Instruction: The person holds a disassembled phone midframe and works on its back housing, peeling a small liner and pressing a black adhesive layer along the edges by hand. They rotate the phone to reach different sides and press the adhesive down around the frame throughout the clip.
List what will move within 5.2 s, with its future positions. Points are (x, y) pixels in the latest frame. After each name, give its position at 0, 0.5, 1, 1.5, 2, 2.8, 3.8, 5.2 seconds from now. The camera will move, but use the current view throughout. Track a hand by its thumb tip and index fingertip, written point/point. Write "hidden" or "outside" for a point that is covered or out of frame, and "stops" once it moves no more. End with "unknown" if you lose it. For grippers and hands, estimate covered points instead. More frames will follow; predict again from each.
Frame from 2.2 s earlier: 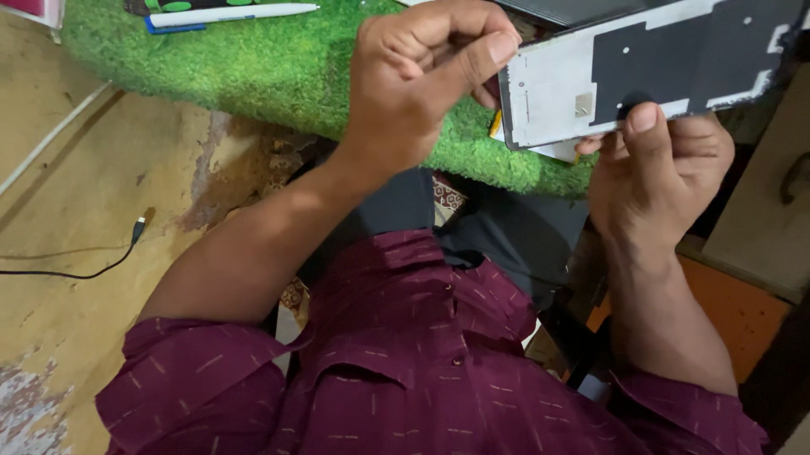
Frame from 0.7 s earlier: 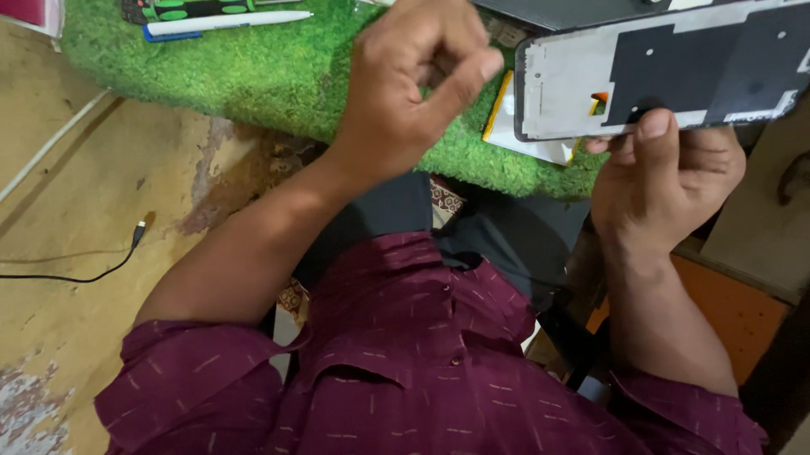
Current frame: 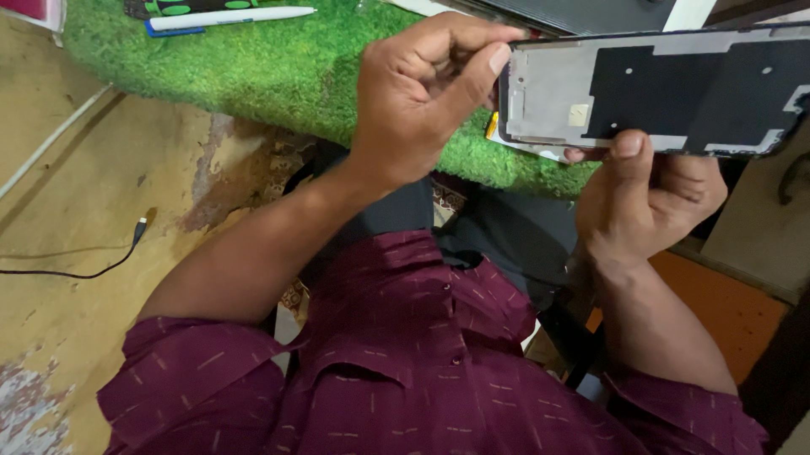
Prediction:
silver and black phone midframe: (652, 91) (659, 89) (655, 84) (640, 90) (591, 77) (590, 93) (587, 89) (584, 93)
left hand: (501, 55)/(518, 42) (511, 84)/(516, 51) (487, 56)/(492, 67) (496, 73)/(496, 88) (536, 69)/(541, 59) (534, 85)/(562, 67) (540, 79)/(562, 67) (542, 86)/(553, 72)
right hand: (638, 133)/(620, 131) (655, 133)/(637, 135) (665, 125)/(635, 145) (645, 131)/(618, 157) (649, 135)/(657, 126) (525, 132)/(524, 122) (527, 109)/(522, 106) (506, 118)/(507, 117)

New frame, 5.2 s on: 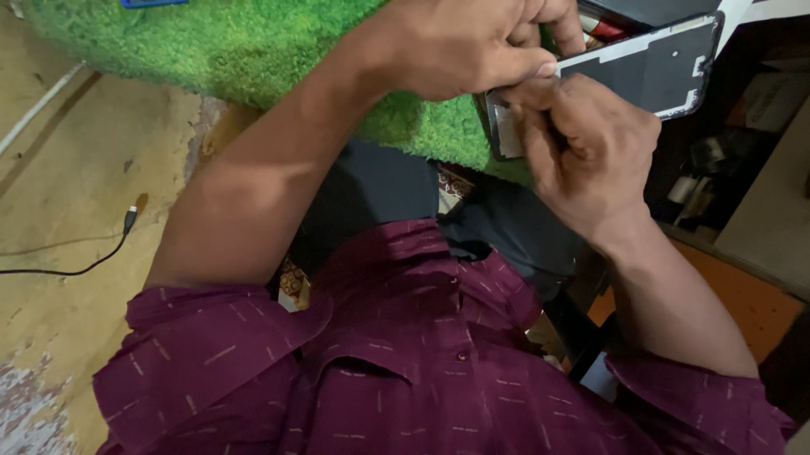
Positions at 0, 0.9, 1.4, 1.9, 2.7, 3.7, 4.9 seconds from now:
left hand: (562, 67)/(574, 52) (566, 57)/(578, 45) (568, 59)/(581, 43) (574, 58)/(596, 38) (570, 54)/(598, 31) (569, 54)/(590, 29) (575, 55)/(591, 36)
right hand: (521, 103)/(523, 102) (534, 114)/(537, 119) (531, 115)/(530, 116) (526, 156)/(525, 152) (530, 131)/(526, 128) (522, 130)/(527, 131) (529, 127)/(508, 135)

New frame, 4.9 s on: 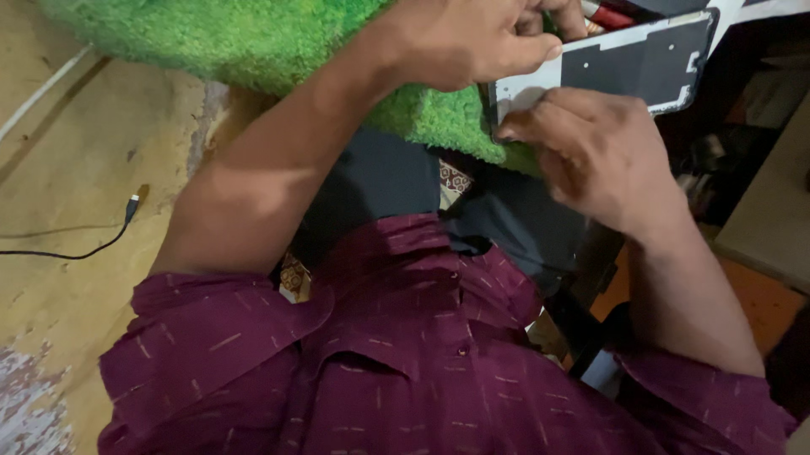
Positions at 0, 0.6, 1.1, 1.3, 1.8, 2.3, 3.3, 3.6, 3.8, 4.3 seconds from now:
silver and black phone midframe: (602, 73) (586, 85) (612, 74) (615, 77) (612, 86) (614, 88) (594, 108) (583, 125) (573, 133) (557, 142)
small blue and silver scraping blade: hidden hidden (689, 136) (691, 144) (689, 157) (687, 161) (680, 170) (675, 175) (671, 182) (660, 187)
left hand: (576, 46)/(591, 29) (624, 13)/(638, 7) (554, 43)/(536, 0) (556, 38)/(543, 13) (536, 3)/(537, 24) (549, 26)/outside (506, 2)/(461, 27) (509, 61)/outside (501, 73)/(556, 29) outside/(528, 9)
right hand: (530, 120)/(509, 127) (705, 91)/(700, 77) (648, 125)/(665, 118) (646, 131)/(669, 127) (643, 145)/(669, 139) (643, 148)/(666, 148) (638, 164)/(654, 154) (629, 170)/(644, 163) (627, 182)/(644, 173) (616, 185)/(630, 177)

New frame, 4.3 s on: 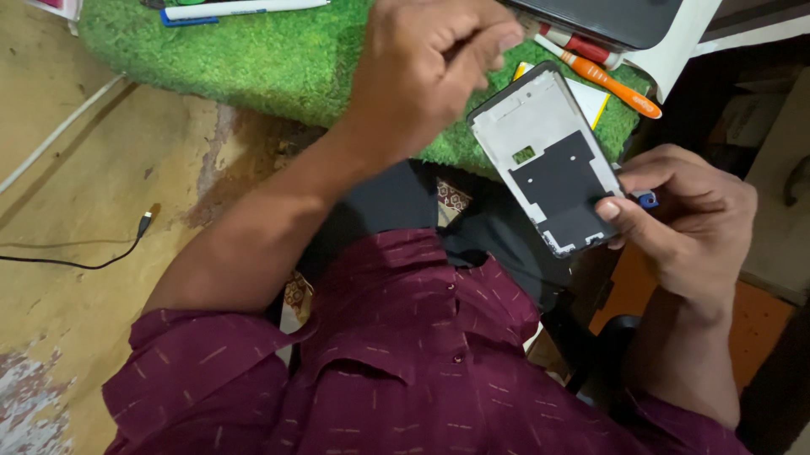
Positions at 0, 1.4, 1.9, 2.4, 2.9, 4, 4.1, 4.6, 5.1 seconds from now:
silver and black phone midframe: (547, 159) (559, 101) (551, 113) (545, 124) (556, 128) (542, 123) (539, 124) (536, 125) (531, 122)
small blue and silver scraping blade: (644, 200) hidden (540, 60) hidden hidden hidden hidden hidden hidden
left hand: (516, 26)/(513, 40) (526, 85)/(534, 21) (527, 107)/(547, 48) (523, 103)/(559, 40) (520, 95)/(560, 46) (513, 101)/(554, 39) (510, 102)/(550, 41) (508, 99)/(547, 41) (509, 93)/(546, 38)
right hand: (604, 199)/(617, 191) (689, 111)/(706, 101) (570, 60)/(563, 56) (570, 61)/(555, 68) (574, 76)/(561, 79) (570, 69)/(561, 63) (566, 71)/(558, 65) (550, 78)/(555, 67) (559, 74)/(555, 69)

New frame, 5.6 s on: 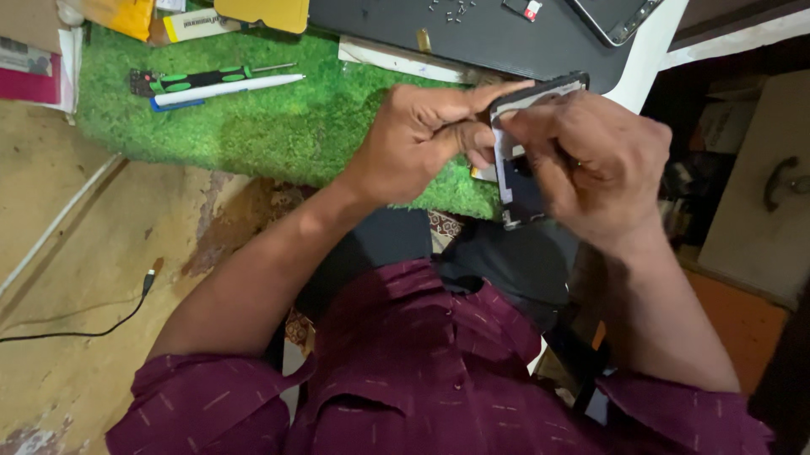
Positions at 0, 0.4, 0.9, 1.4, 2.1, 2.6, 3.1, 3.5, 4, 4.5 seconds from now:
silver and black phone midframe: (521, 162) (516, 159) (521, 158) (516, 156) (529, 116) (530, 129) (517, 144) stops
left hand: (496, 134)/(521, 94) (488, 127)/(518, 81) (494, 130)/(519, 83) (492, 126)/(518, 81) (487, 99)/(482, 87) (489, 94)/(487, 78) (495, 106)/(496, 86) (490, 105)/(495, 80) stops
right hand: (536, 122)/(522, 125) (534, 98)/(530, 104) (539, 116)/(526, 124) (528, 104)/(523, 111) (515, 145)/(521, 147) (516, 189)/(511, 186) (528, 75)/(524, 77) (530, 76)/(525, 75) (529, 74)/(526, 79) (528, 80)/(522, 85)

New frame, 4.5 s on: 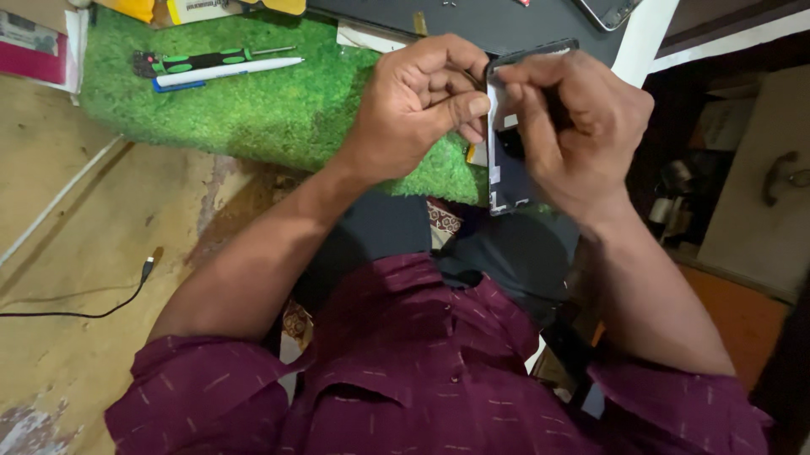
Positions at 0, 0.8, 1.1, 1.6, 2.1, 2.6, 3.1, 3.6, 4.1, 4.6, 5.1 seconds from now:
silver and black phone midframe: (514, 134) (516, 98) (520, 114) (522, 110) (532, 97) (575, 62) (568, 71) (567, 72) (548, 84) (539, 98) (541, 95)
small blue and silver scraping blade: hidden hidden hidden hidden hidden hidden (599, 160) (595, 157) (582, 161) (568, 171) (570, 167)
left hand: (485, 99)/(491, 78) (475, 84)/(478, 57) (476, 77)/(477, 59) (478, 74)/(484, 55) (487, 49)/(495, 43) (489, 146)/(507, 108) (496, 104)/(487, 120) (482, 127)/(492, 100) (473, 86)/(488, 82) (478, 97)/(470, 108) (475, 107)/(487, 88)
right hand: (524, 70)/(517, 74) (507, 121)/(510, 126) (496, 166)/(505, 169) (524, 183)/(523, 183) (554, 144)/(559, 135) (587, 121)/(594, 124) (571, 136)/(579, 141) (568, 136)/(574, 143) (554, 143)/(558, 145) (535, 155)/(537, 153) (537, 152)/(541, 152)

